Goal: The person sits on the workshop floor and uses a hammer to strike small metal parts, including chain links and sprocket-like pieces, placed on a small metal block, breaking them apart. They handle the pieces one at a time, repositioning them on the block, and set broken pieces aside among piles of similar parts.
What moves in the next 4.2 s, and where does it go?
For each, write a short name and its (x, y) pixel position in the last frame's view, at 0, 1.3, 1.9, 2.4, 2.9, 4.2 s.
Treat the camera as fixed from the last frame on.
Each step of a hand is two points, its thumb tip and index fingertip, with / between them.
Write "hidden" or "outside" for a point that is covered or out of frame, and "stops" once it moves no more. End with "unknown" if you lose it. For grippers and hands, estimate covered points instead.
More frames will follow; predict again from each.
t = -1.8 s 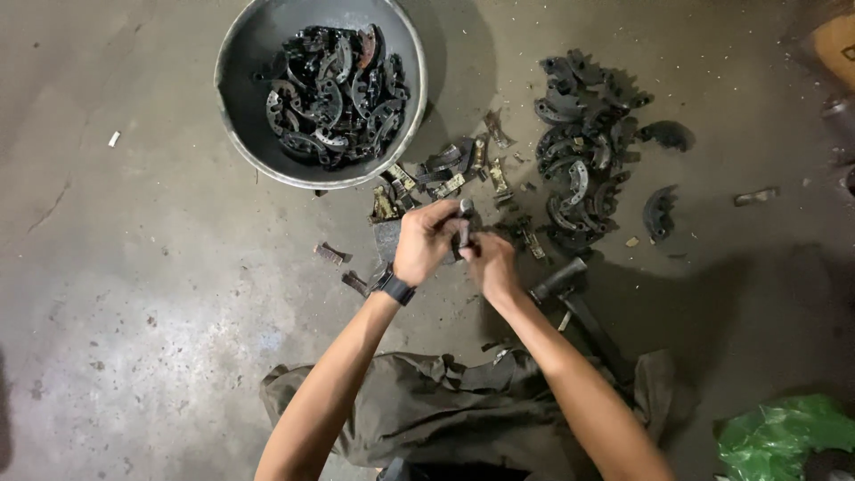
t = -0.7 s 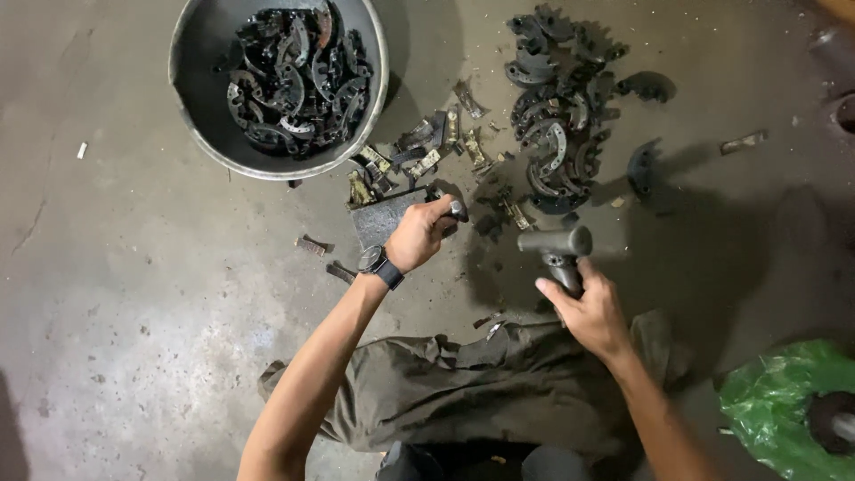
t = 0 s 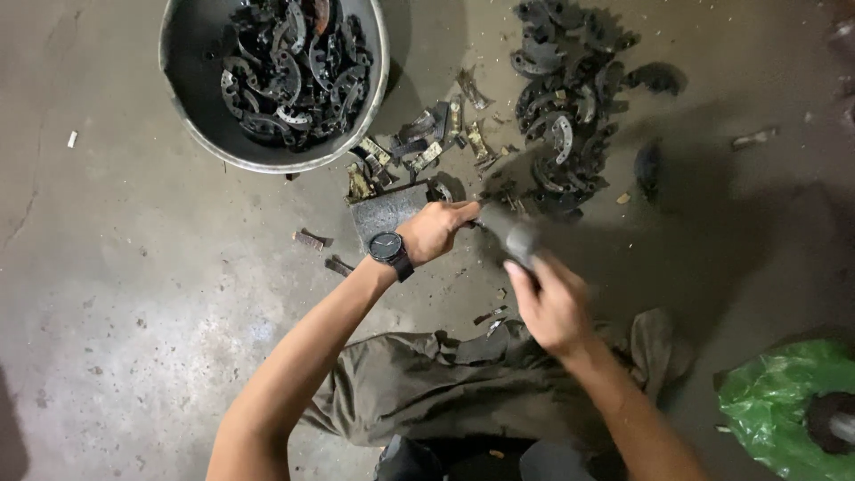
metal hammer with dark handle: (521, 249) (515, 238) (574, 254) (618, 265) (614, 278) (614, 278)
steel chisel: (474, 214) (460, 207) (478, 253) (478, 253) (478, 253) (458, 247)
curved metal brake shoe with worn lining: (441, 192) (441, 192) (441, 192) (436, 158) (426, 237) (446, 215)
left hand: (450, 228)/(475, 211) (461, 220)/(462, 204) (472, 252)/(480, 236) (443, 200)/(450, 189) (456, 243)/(429, 219) (468, 279)/(469, 261)
right hand: (514, 269)/(519, 259) (501, 256)/(504, 232) (565, 271)/(585, 242) (610, 279)/(632, 263) (502, 261)/(494, 244) (463, 218)/(469, 208)

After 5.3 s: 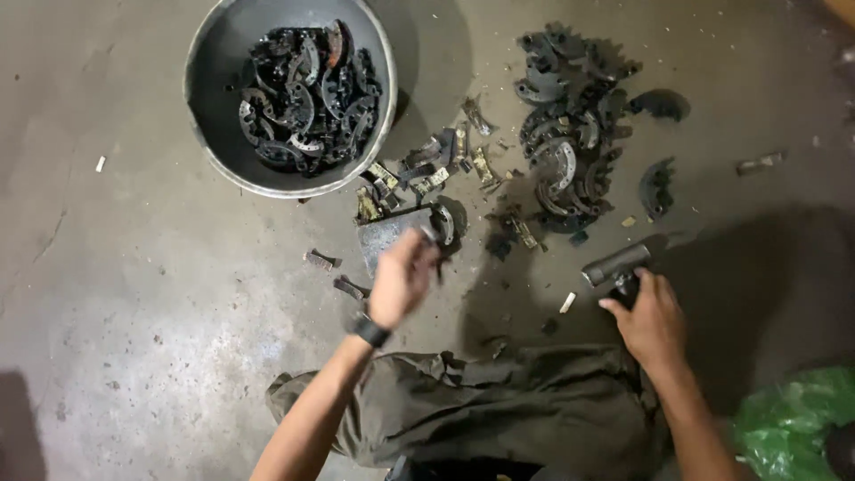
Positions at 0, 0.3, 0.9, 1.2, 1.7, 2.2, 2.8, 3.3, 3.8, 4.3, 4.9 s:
metal hammer with dark handle: (624, 281) (617, 269) (570, 310) (564, 310) (549, 278) (512, 250) (585, 279) stops
steel chisel: (433, 249) (441, 213) (463, 224) (464, 226) (481, 235) (470, 232) (400, 219) (377, 233) (392, 234) (397, 233) (431, 219)
curved metal brake shoe with worn lining: (445, 224) (445, 224) (445, 224) (445, 224) (445, 224) (445, 224) (445, 224) (447, 225) (452, 237) (421, 226) (436, 218)
left hand: (429, 258)/(436, 243) (441, 216)/(439, 199) (458, 235)/(457, 227) (461, 239)/(456, 229) (457, 244)/(474, 232) (464, 245)/(467, 237) (407, 212)/(394, 206) (386, 229)/(374, 232) (399, 233)/(393, 230) (407, 233)/(397, 234) (437, 225)/(437, 217)
right hand: (608, 299)/(642, 273) (609, 286)/(618, 279) (555, 322)/(556, 319) (549, 320)/(547, 314) (533, 296)/(534, 281) (501, 262)/(499, 237) (575, 291)/(583, 265) (454, 236)/(465, 231) (470, 248)/(484, 222) (457, 243)/(471, 229) (494, 241)/(493, 221)

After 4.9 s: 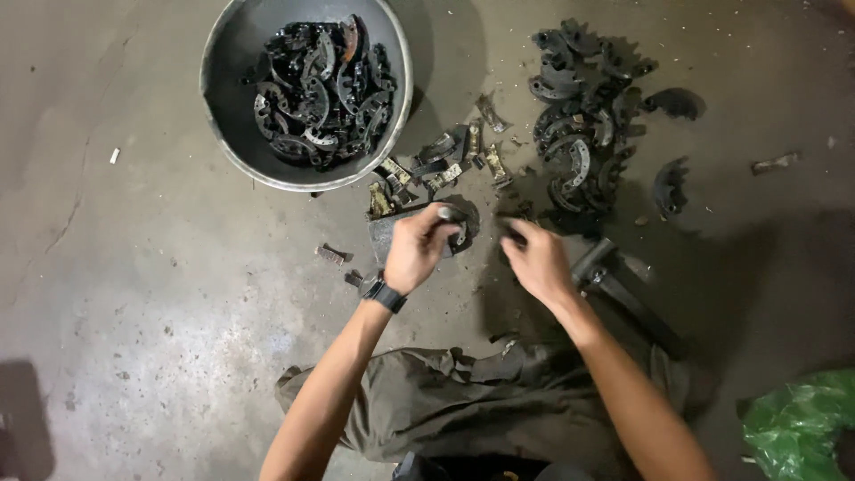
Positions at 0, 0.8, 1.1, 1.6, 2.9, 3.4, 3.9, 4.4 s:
metal hammer with dark handle: (604, 281) (604, 280) (603, 280) (587, 270) (596, 291) (590, 291) (590, 291) hidden
steel chisel: (446, 218) (470, 228) (472, 230) (486, 235) (414, 216) (397, 219) (400, 225) (445, 199)
curved metal brake shoe with worn lining: (460, 234) (460, 234) (460, 234) (460, 234) (460, 234) (443, 223) (457, 230) (459, 233)
left hand: (453, 224)/(453, 216) (470, 239)/(464, 232) (473, 240)/(464, 235) (477, 243)/(480, 236) (424, 219)/(419, 209) (410, 225)/(406, 217) (414, 228)/(407, 222) (448, 209)/(447, 197)
right hand: (509, 240)/(508, 220) (611, 302)/(624, 276) (610, 302)/(624, 278) (581, 300)/(582, 293) (603, 311)/(613, 287) (469, 228)/(462, 220) (483, 230)/(487, 218) (514, 243)/(522, 225)

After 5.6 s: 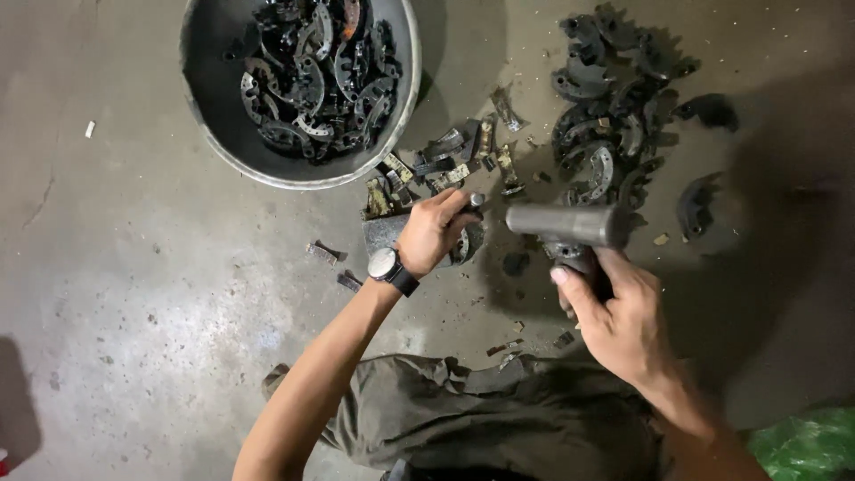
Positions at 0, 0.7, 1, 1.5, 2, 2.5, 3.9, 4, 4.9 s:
metal hammer with dark handle: (569, 246) (524, 208) (522, 205) (563, 254) (588, 289) (593, 290) (585, 197) (568, 244) (628, 380)
steel chisel: (474, 203) (469, 210) (468, 213) (419, 209) (445, 219) (480, 216) (455, 203) (438, 208) (481, 343)
curved metal brake shoe with worn lining: (464, 244) (464, 244) (464, 244) (464, 244) (457, 248) (477, 248) (477, 248) (477, 248) (480, 281)
left hand: (474, 221)/(464, 210) (466, 224)/(473, 204) (471, 227)/(473, 206) (436, 213)/(428, 203) (453, 218)/(448, 205) (482, 228)/(483, 218) (462, 220)/(460, 212) (450, 228)/(450, 218) (475, 306)/(475, 288)
right hand: (562, 279)/(565, 249) (512, 234)/(512, 206) (516, 238)/(515, 209) (572, 280)/(571, 245) (461, 249)/(466, 244) (603, 318)/(626, 298) (581, 268)/(592, 218) (575, 291)/(584, 249) (567, 319)/(562, 299)

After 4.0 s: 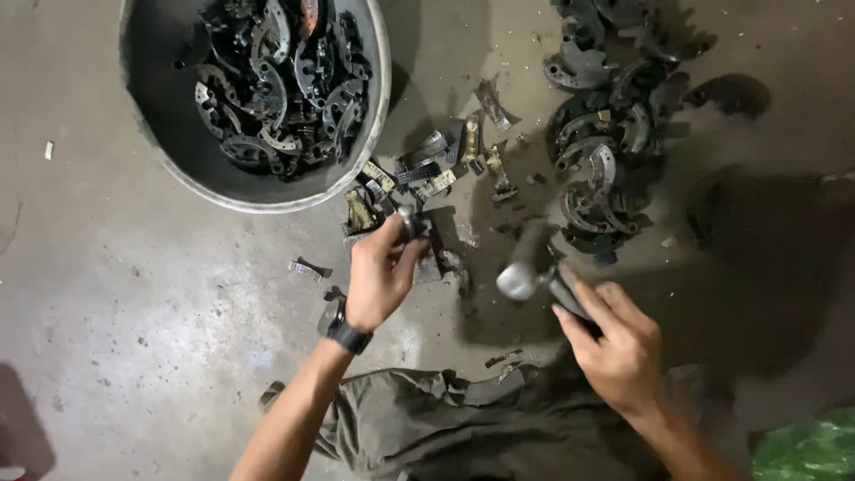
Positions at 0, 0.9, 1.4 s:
metal hammer with dark handle: (545, 278) (613, 442) (613, 442)
steel chisel: (410, 220) (464, 363) (464, 363)
curved metal brake shoe with worn lining: (454, 271) (454, 309) (458, 377)
left hand: (424, 243)/(423, 231) (455, 327)/(454, 306) (455, 388)/(453, 366)
right hand: (560, 309)/(567, 266) (553, 338)/(547, 316) (495, 362)/(489, 327)

